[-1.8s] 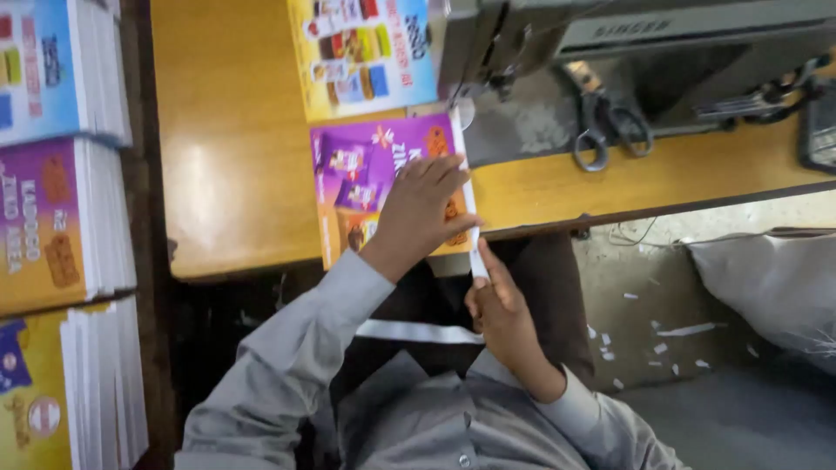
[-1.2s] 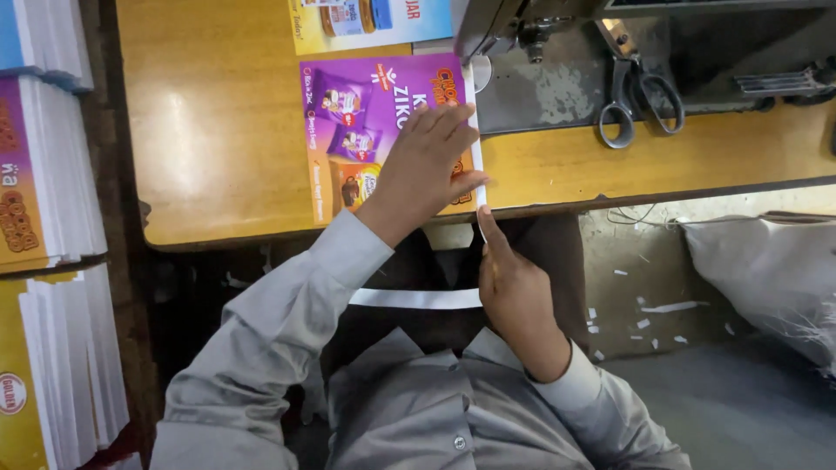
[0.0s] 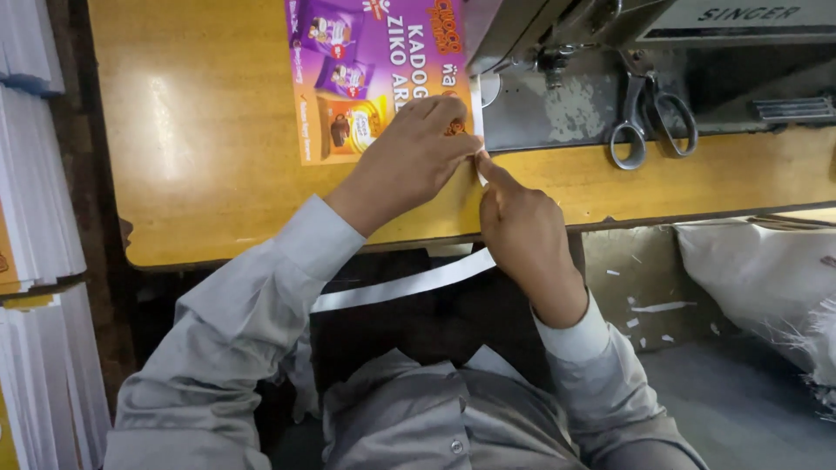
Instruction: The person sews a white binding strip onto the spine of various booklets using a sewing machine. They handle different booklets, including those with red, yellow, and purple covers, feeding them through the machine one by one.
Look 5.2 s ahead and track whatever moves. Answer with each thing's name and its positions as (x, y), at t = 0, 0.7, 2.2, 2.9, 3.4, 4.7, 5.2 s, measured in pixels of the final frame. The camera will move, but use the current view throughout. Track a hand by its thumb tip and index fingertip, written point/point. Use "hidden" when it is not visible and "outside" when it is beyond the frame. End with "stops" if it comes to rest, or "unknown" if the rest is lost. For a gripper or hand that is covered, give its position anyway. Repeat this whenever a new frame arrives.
purple and orange printed sheet: (381, 76) (368, 169) (368, 169) (391, 121) (390, 125) (393, 103) (390, 92)
white binding strip: (485, 183) (505, 228) (491, 247) (494, 242) (491, 228) (488, 211) (488, 215)
left hand: (468, 149)/(475, 154) (401, 232)/(397, 222) (422, 289)/(416, 252) (439, 171)/(452, 142) (451, 169)/(484, 158) (451, 160)/(478, 157) (471, 146)/(477, 141)
right hand: (496, 192)/(481, 159) (499, 241)/(492, 213) (501, 271)/(495, 226) (500, 276)/(498, 231) (498, 276)/(495, 234) (495, 256)/(493, 214) (492, 246)/(492, 203)

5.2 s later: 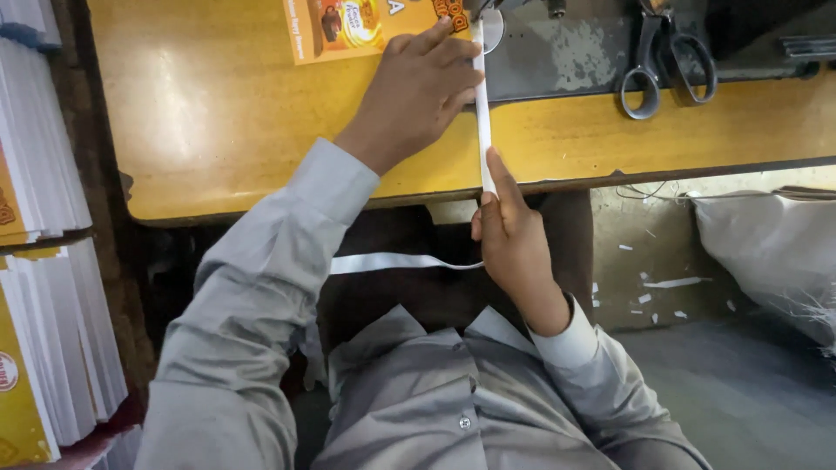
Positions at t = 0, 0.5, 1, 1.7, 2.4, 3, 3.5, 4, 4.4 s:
yellow biscuit printed sheet: (16, 359) (16, 359) (16, 359) (16, 359) outside (387, 148) (395, 152) (400, 149) (401, 148)
white binding strip: (486, 163) (490, 177) (491, 164) (491, 183) (487, 203) (499, 226) (496, 225) (498, 227) (494, 215)
left hand: (469, 92)/(476, 85) (493, 108)/(477, 85) (504, 193)/(499, 178) (74, 399)/(19, 394) outside (467, 161)/(467, 157) (495, 178)/(494, 175) (478, 165)/(485, 135) (477, 158)/(495, 115)
right hand: (490, 194)/(491, 152) (502, 233)/(495, 186) (498, 236)/(489, 200) (496, 238)/(497, 193) (490, 252)/(492, 204) (498, 241)/(487, 205) (501, 240)/(483, 209) (506, 244)/(501, 198) (497, 248)/(501, 202)

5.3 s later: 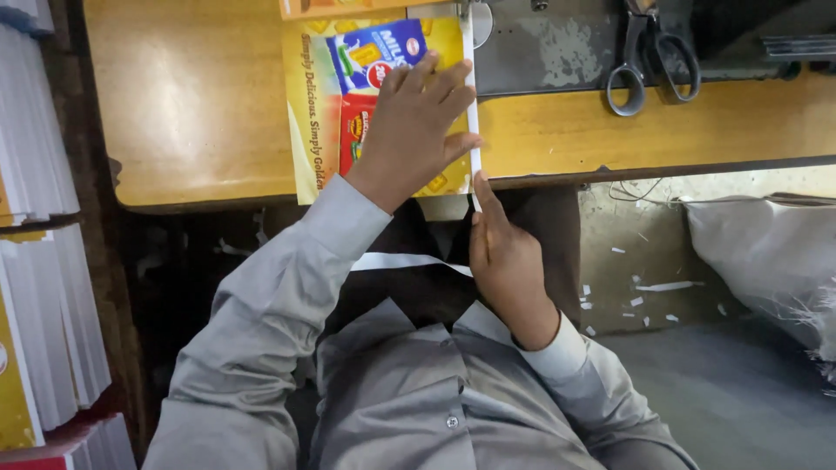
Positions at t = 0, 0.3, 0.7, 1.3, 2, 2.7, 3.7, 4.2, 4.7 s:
yellow biscuit printed sheet: (379, 107) (374, 83) (370, 48) (365, 20) (363, 34) (362, 41) (361, 50) stops
red soy sauce printed sheet: outside outside outside outside outside outside outside outside (55, 211)
white binding strip: (477, 189) (473, 171) (469, 141) (468, 100) (469, 172) (474, 176) (466, 236) (461, 230) (468, 208)
left hand: (479, 137)/(468, 96) (463, 133)/(467, 119) (445, 126)/(467, 117) (441, 68)/(460, 66) (444, 91)/(473, 82) (475, 120)/(467, 102) outside outside (84, 209)/(82, 164)
right hand: (480, 220)/(481, 178) (478, 200)/(476, 158) (477, 156)/(468, 119) (477, 108)/(467, 75) (469, 192)/(480, 150) (477, 227)/(477, 183) (471, 247)/(466, 208) (466, 244)/(461, 203) (471, 245)/(470, 205)

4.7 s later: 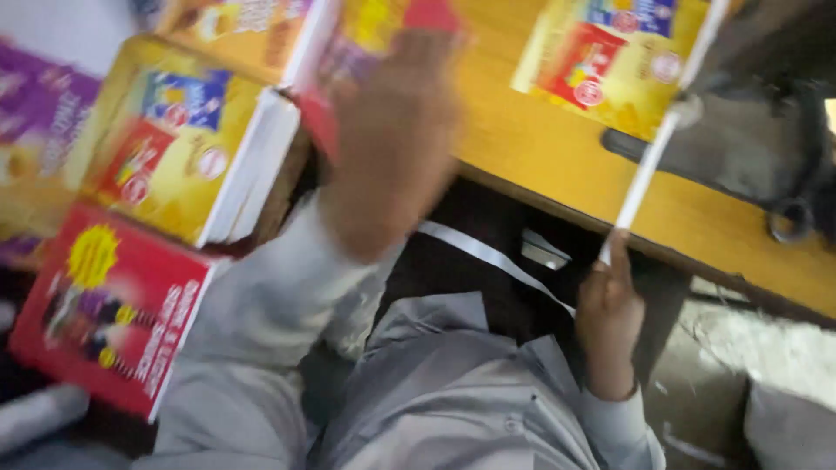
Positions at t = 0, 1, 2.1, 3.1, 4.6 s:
red soy sauce printed sheet: (372, 72) (541, 184) (538, 191) (537, 179) (555, 140)
white binding strip: (617, 235) (612, 278) (620, 248) (625, 234) (647, 192)
left hand: (421, 74)/(447, 44) (630, 185)/(635, 150) (623, 192)/(659, 168) (642, 198)/(655, 164) (656, 159)/(670, 121)
right hand: (603, 266)/(617, 234) (631, 258)/(634, 230) (614, 263)/(631, 235) (618, 250)/(635, 221) (647, 204)/(655, 177)

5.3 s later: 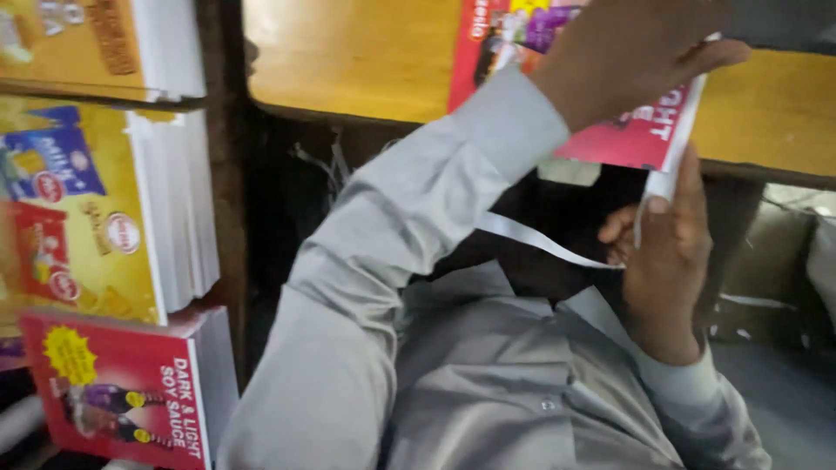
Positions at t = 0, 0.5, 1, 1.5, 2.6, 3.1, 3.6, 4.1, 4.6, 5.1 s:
red soy sauce printed sheet: (581, 65) (591, 57) (620, 31) outside outside outside outside outside outside outside
white binding strip: (660, 189) (662, 175) (665, 182) (680, 153) (721, 34) (734, 67) (703, 158) (708, 130) (696, 139) (695, 135)
left hand: (744, 53)/(705, 26) (710, 87)/(726, 25) (670, 148)/(688, 98) (679, 117)/(689, 87) (706, 2)/outside (733, 19)/(760, 5) (763, 43)/(739, 8) (736, 44)/(732, 10) (729, 96)/(729, 41) (720, 161)/(715, 104)
right hand: (657, 197)/(689, 149) (654, 216)/(671, 166) (658, 217)/(672, 169) (679, 186)/(690, 129) (728, 53)/(729, 3) (739, 94)/(738, 27) (695, 219)/(720, 148) (687, 218)/(705, 149) (662, 214)/(692, 155) (657, 222)/(674, 175)

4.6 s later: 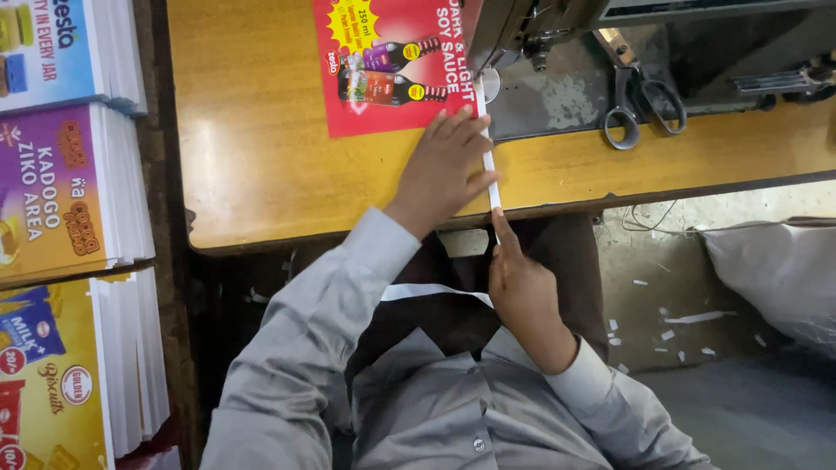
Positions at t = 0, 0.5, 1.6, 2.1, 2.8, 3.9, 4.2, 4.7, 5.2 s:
left hand: (503, 174)/(490, 146) (516, 211)/(498, 180) (500, 213)/(495, 187) (498, 208)/(494, 185) (497, 208)/(494, 173) (497, 206)/(491, 185) (497, 210)/(492, 185) (508, 207)/(492, 178) (502, 178)/(490, 155)
right hand: (502, 254)/(496, 212) (503, 261)/(498, 227) (501, 268)/(499, 226) (503, 267)/(499, 225) (500, 266)/(500, 225) (502, 268)/(498, 227) (503, 269)/(499, 229) (506, 265)/(497, 228) (499, 246)/(494, 208)

